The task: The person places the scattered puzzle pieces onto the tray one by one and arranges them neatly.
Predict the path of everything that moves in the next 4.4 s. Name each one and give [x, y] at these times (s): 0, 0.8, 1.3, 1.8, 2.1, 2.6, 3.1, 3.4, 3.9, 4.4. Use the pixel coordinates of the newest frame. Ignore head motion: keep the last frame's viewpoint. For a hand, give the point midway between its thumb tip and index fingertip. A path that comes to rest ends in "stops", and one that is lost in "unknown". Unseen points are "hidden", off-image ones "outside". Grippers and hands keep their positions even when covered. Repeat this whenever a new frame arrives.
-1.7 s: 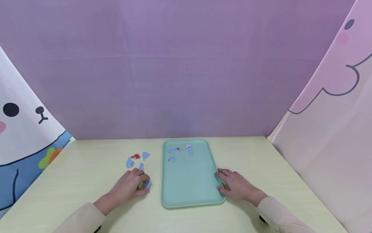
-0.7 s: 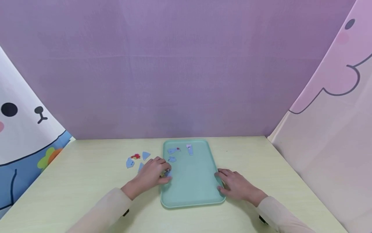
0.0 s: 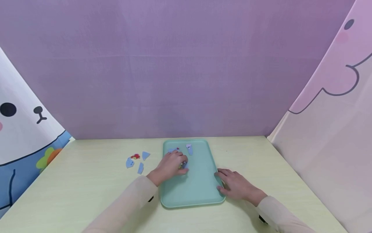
blue puzzle piece with yellow and red pattern: [184, 164] [193, 156] [195, 156] [197, 157] [198, 158] [198, 159] [199, 159] [198, 159] [195, 160] [195, 160]
left hand: [186, 167] [194, 158] [196, 158] [197, 159] [198, 161] [199, 161] [199, 160] [199, 160] [194, 159] [183, 160]

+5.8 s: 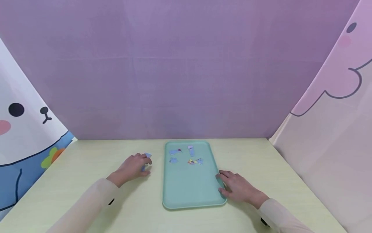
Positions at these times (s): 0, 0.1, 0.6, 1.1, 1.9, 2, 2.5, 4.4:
narrow blue strip puzzle piece: [143, 169] [143, 169] [143, 169] [142, 169] [142, 169] [143, 169] [147, 168] [174, 171]
left hand: [148, 169] [146, 170] [141, 171] [141, 171] [142, 171] [142, 171] [147, 170] [174, 172]

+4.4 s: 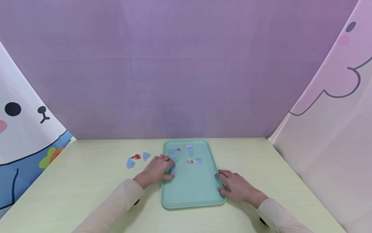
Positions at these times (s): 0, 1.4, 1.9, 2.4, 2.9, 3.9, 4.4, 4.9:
left hand: [173, 172] [160, 163] [150, 159] [145, 156] [144, 157] [145, 158] [144, 158] [148, 158]

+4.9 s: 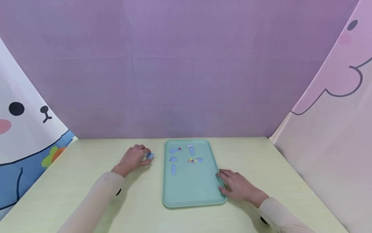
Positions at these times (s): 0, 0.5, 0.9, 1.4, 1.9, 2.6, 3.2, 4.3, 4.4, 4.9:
triangular blue puzzle piece: [151, 156] [161, 159] [171, 166] [181, 169] [190, 170] [195, 170] stops
left hand: [149, 157] [160, 162] [169, 167] [180, 171] [189, 171] [195, 172] [195, 173] [185, 170] [182, 170] [166, 168]

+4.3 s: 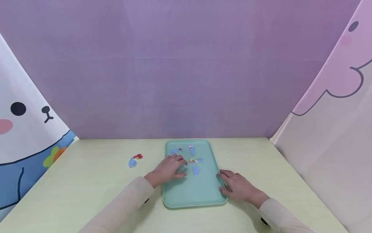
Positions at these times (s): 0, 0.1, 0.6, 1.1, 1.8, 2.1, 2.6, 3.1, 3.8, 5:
left hand: [186, 170] [183, 170] [167, 168] [149, 168] [133, 166] [131, 166] stops

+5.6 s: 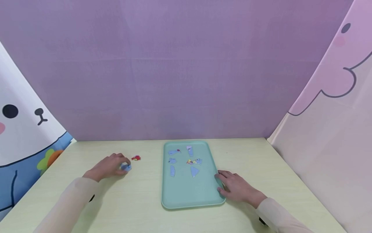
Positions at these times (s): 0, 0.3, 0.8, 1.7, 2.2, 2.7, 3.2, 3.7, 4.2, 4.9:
wide blue puzzle piece with dark mark: [126, 168] [125, 168] [124, 169] [130, 168] [143, 173] [156, 178] [168, 182] [176, 185] stops
left hand: [126, 169] [126, 169] [125, 170] [131, 170] [144, 174] [158, 179] [169, 183] [177, 186] stops

